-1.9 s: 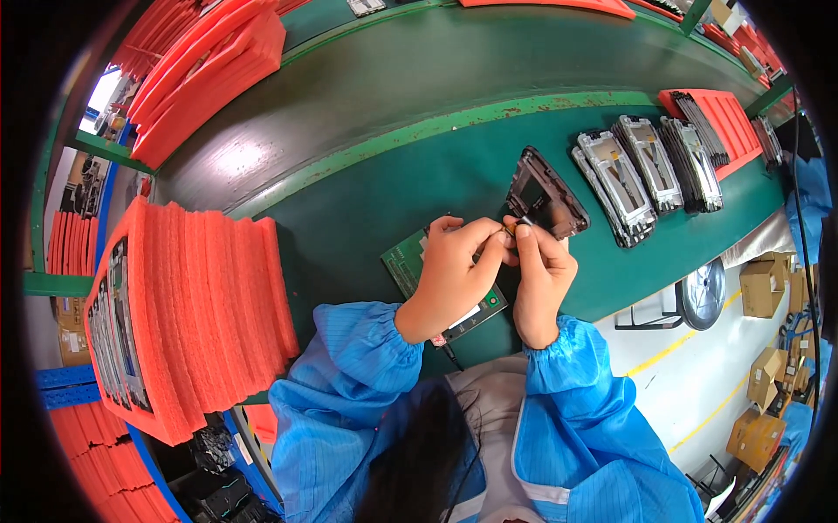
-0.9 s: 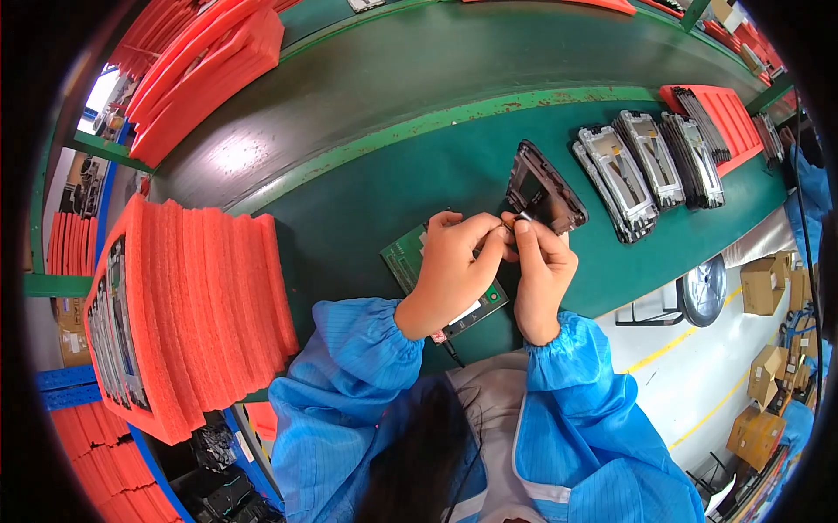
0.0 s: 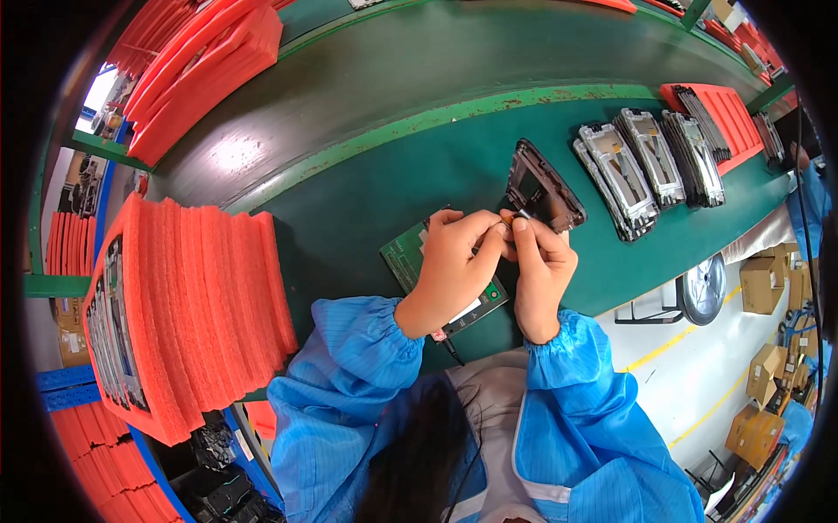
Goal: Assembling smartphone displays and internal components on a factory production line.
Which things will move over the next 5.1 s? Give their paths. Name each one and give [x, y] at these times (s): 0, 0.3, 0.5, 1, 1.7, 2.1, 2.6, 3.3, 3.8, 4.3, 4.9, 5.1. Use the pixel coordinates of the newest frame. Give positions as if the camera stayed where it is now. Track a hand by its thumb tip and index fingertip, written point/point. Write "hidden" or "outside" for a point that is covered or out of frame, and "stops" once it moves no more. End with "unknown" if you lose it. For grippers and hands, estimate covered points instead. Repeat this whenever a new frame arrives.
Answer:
smartphone display assembly: [543, 187] [541, 183] [544, 183] [549, 183] [517, 223] [449, 223] [446, 219] [441, 217] [437, 218] [442, 217] [440, 217] [443, 223]
left hand: [502, 228]/[507, 239] [497, 226]/[501, 234] [501, 226]/[504, 230] [503, 235]/[509, 228] [460, 185]/[478, 197] [425, 205]/[453, 192] [406, 214]/[433, 196] [400, 206]/[433, 199] [399, 210]/[430, 199] [400, 207]/[432, 199] [391, 219]/[424, 199] [394, 223]/[427, 200]
right hand: [519, 222]/[508, 212] [507, 228]/[502, 217] [508, 227]/[505, 216] [517, 225]/[513, 217] [535, 254]/[526, 220] [520, 286]/[501, 250] [519, 330]/[504, 292] [592, 431]/[529, 402] outside outside [521, 186]/[514, 178] [482, 276]/[477, 231]

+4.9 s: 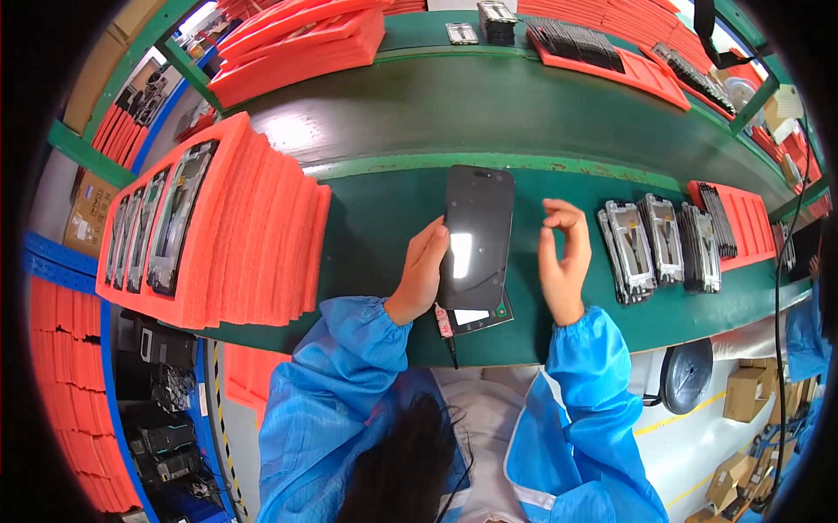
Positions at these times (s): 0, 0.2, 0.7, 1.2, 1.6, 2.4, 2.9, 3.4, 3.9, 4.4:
smartphone display assembly: [477, 237] [478, 242] [479, 243] [471, 236] [471, 237] [555, 217] [541, 182] [541, 189] stops
left hand: [439, 225]/[468, 219] [441, 228]/[471, 221] [444, 229]/[474, 222] [435, 222]/[467, 219] [437, 225]/[466, 221] [501, 220]/[498, 208] [505, 239]/[505, 212] [502, 233]/[500, 218] [504, 237]/[507, 228] [500, 238]/[500, 232]
right hand: [547, 229]/[543, 223] [498, 290]/[504, 254] [484, 304]/[481, 273] [531, 328]/[520, 315] [531, 325]/[515, 313] [546, 224]/[548, 207] [522, 194]/[521, 196] [526, 199]/[519, 197] [527, 202]/[520, 196] [519, 205]/[512, 205]

